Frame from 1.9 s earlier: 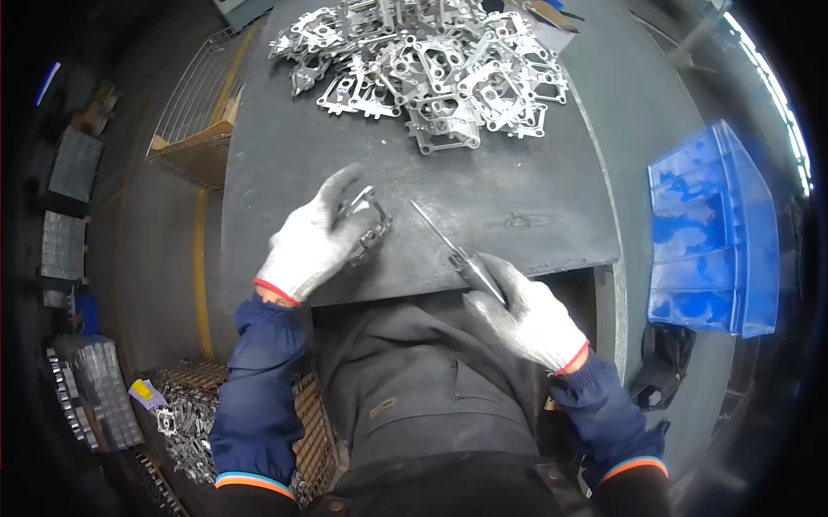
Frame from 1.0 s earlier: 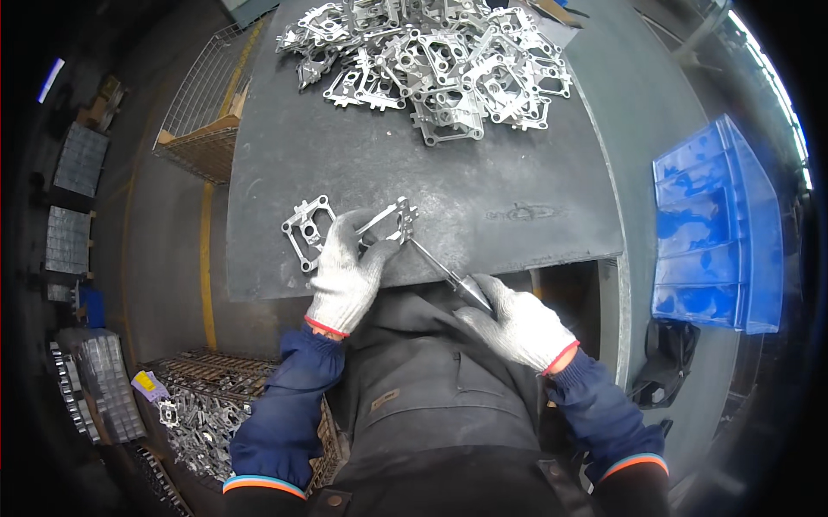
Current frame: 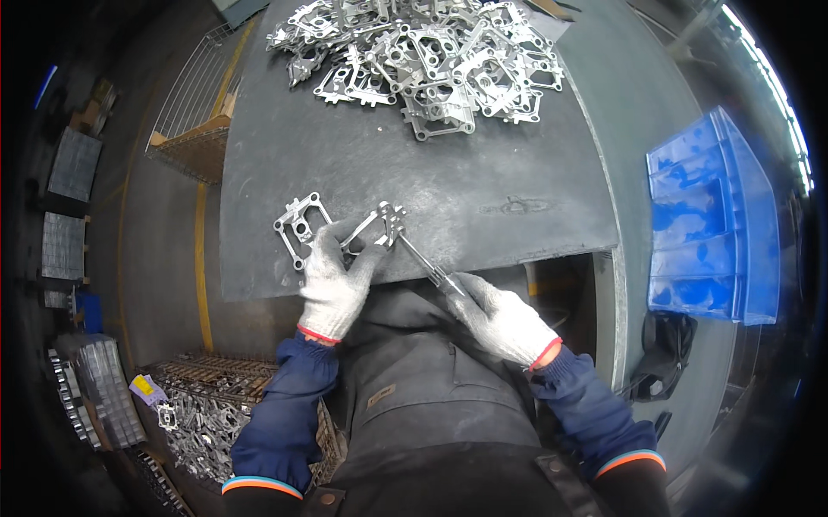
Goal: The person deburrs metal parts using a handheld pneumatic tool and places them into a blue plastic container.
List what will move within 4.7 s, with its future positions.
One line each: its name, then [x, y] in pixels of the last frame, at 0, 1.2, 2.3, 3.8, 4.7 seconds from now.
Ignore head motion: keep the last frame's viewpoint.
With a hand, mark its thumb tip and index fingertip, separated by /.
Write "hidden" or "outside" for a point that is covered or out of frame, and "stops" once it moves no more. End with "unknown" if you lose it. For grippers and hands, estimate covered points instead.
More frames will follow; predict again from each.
pneumatic deburring tool: [439, 277] [436, 265] [429, 269] [472, 273] [456, 287]
square cast metal bracket: [375, 229] [389, 195] [389, 193] [366, 248] [381, 243]
left hand: [378, 249]/[354, 222] [391, 212]/[383, 173] [390, 209]/[382, 171] [350, 268]/[349, 247] [372, 257]/[373, 225]
right hand: [455, 300]/[460, 278] [446, 290]/[463, 266] [442, 292]/[449, 268] [469, 309]/[484, 271] [468, 325]/[478, 277]

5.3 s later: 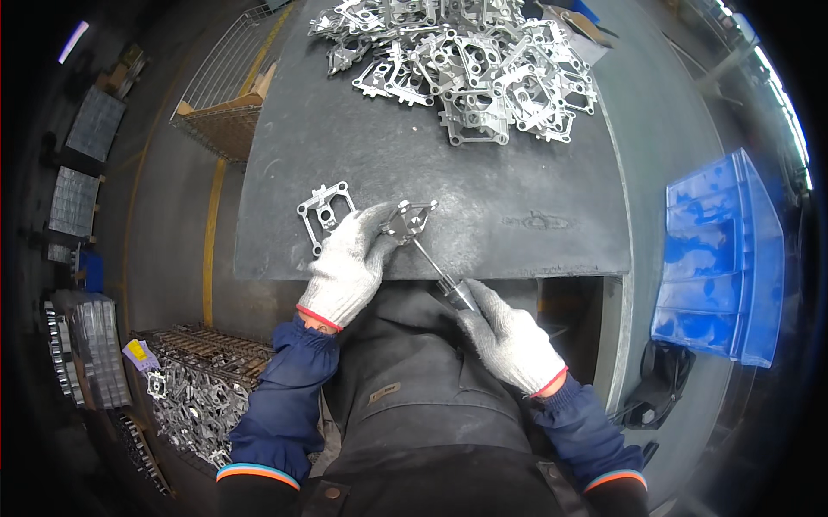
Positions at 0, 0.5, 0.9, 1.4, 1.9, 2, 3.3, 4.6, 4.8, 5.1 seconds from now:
pneumatic deburring tool: [450, 288] [486, 281] [479, 295] [510, 275] hidden hidden [476, 291] [451, 296] [445, 291] [441, 285]
square cast metal bracket: [406, 222] [378, 231] [384, 240] [405, 223] [757, 269] [755, 288] hidden hidden hidden hidden
square cast metal bracket: [327, 216] [327, 216] [327, 216] [327, 216] [327, 216] [327, 216] [347, 237] [367, 219] [376, 220] [390, 222]
left hand: [385, 240]/[387, 206] [337, 238]/[353, 230] [360, 248]/[378, 246] [379, 240]/[383, 224] [764, 265]/[752, 268] [761, 289]/[751, 284] [340, 226]/[334, 209] [353, 222]/[340, 205] [363, 226]/[353, 208] [379, 236]/[376, 222]
right hand: [462, 318]/[473, 281] [484, 321]/[499, 285] [479, 336]/[495, 293] [503, 312]/[525, 278] [491, 346]/[504, 323] [495, 349]/[506, 328] [471, 316]/[485, 289] [454, 333]/[471, 295] [447, 325]/[465, 289] [449, 307]/[461, 280]

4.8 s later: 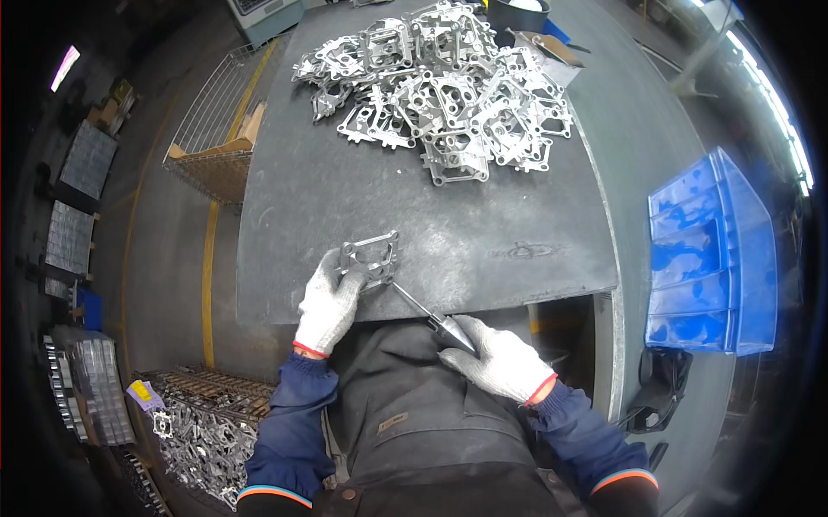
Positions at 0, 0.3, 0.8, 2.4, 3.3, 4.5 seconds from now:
square cast metal bracket: [370, 261] [383, 263] [387, 255] [360, 258] [375, 263] [393, 259]
left hand: [357, 268]/[347, 251] [374, 277]/[370, 263] [376, 269]/[370, 256] [351, 248]/[350, 234] [366, 248]/[361, 237] [386, 251]/[379, 235]
right hand: [445, 356]/[459, 320] [445, 339]/[455, 312] [442, 335]/[451, 314] [450, 357]/[460, 332] [439, 363]/[455, 323] [456, 356]/[466, 328]

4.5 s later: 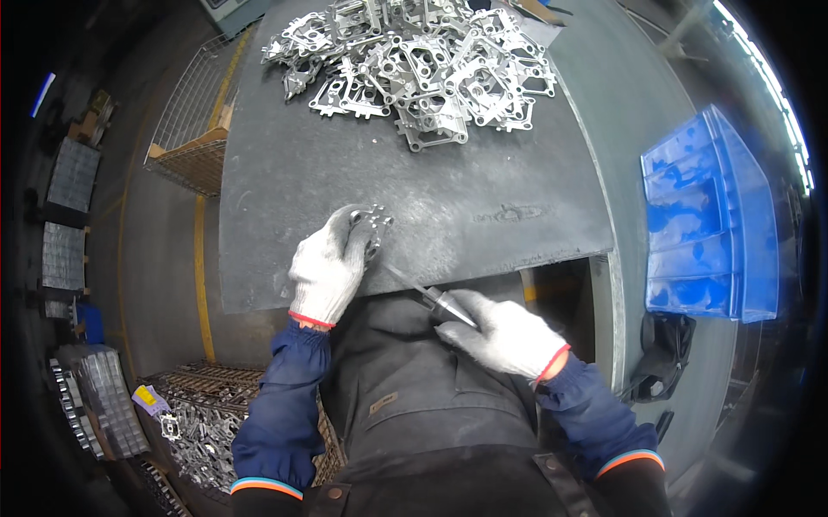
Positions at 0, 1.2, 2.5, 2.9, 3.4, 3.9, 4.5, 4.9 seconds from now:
pneumatic deburring tool: [435, 299] [440, 276] [492, 274] [464, 285] [439, 281] [439, 279] [437, 277] [462, 287]
square cast metal bracket: [370, 231] [390, 220] [386, 217] [403, 214] [409, 213] [401, 216] [407, 211] [373, 230]
left hand: [364, 224]/[357, 208] [397, 219]/[381, 203] [379, 224]/[376, 167] [416, 210]/[408, 200] [418, 207]/[413, 201] [415, 206]/[409, 202] [417, 206]/[410, 199] [383, 200]/[377, 188]
right hand: [445, 329]/[455, 299] [451, 300]/[458, 267] [495, 306]/[505, 277] [469, 318]/[482, 281] [451, 302]/[462, 281] [453, 300]/[457, 281] [452, 300]/[459, 276] [468, 318]/[477, 287]

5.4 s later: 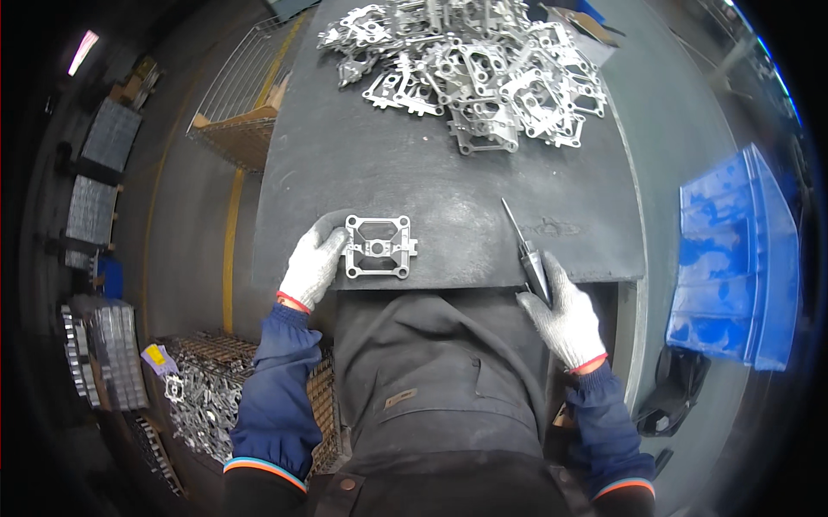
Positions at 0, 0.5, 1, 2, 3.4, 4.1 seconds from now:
pneumatic deburring tool: [529, 257] [485, 252] [478, 251] [476, 284] [470, 285] [463, 289]
square cast metal bracket: [379, 247] [378, 258] [370, 255] [425, 231] stops
left hand: [342, 230]/[349, 218] [345, 255]/[348, 233] [336, 252]/[336, 229] [417, 248]/[416, 237] [415, 241]/[409, 226] [413, 240]/[410, 228]
right hand: [523, 295]/[547, 252] [486, 288]/[508, 243] [472, 291]/[495, 256] [478, 339]/[499, 271] [489, 329]/[490, 274] [486, 329]/[487, 272]

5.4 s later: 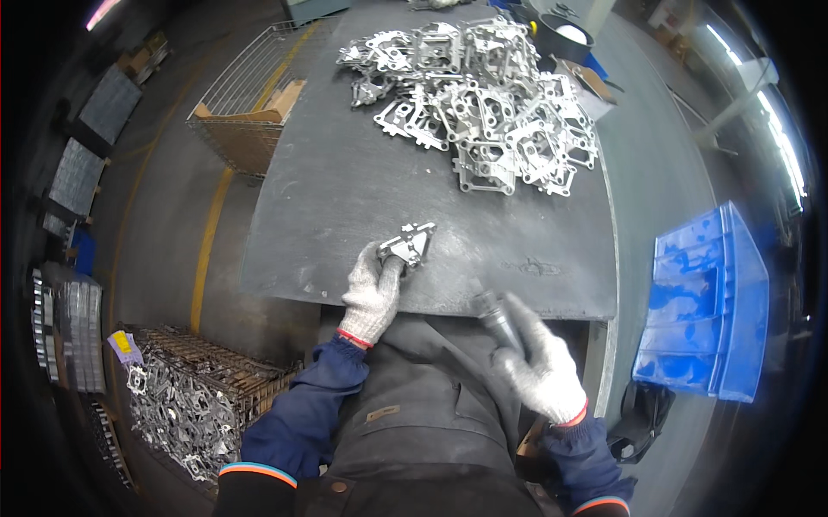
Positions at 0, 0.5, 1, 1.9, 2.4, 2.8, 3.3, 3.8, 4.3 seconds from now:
pneumatic deburring tool: [490, 308] [509, 257] [506, 254] [460, 306] [469, 305] [474, 303] [473, 299] [471, 299] [476, 286]
square cast metal bracket: [408, 246] [408, 271] [409, 279] [419, 268] [428, 270] [428, 270] [432, 270] [425, 268] [418, 266]
left hand: [397, 254]/[394, 245] [389, 261]/[398, 260] [391, 272]/[393, 267] [400, 270]/[393, 255] [410, 271]/[406, 256] [409, 271]/[404, 257] [413, 277]/[408, 257] unknown
right hand: [492, 355]/[510, 297] [502, 293]/[527, 248] [499, 288]/[522, 249] [478, 348]/[483, 294] [494, 345]/[492, 291] [497, 341]/[497, 289] [495, 339]/[495, 289] [495, 339]/[494, 290] [487, 336]/[502, 275]

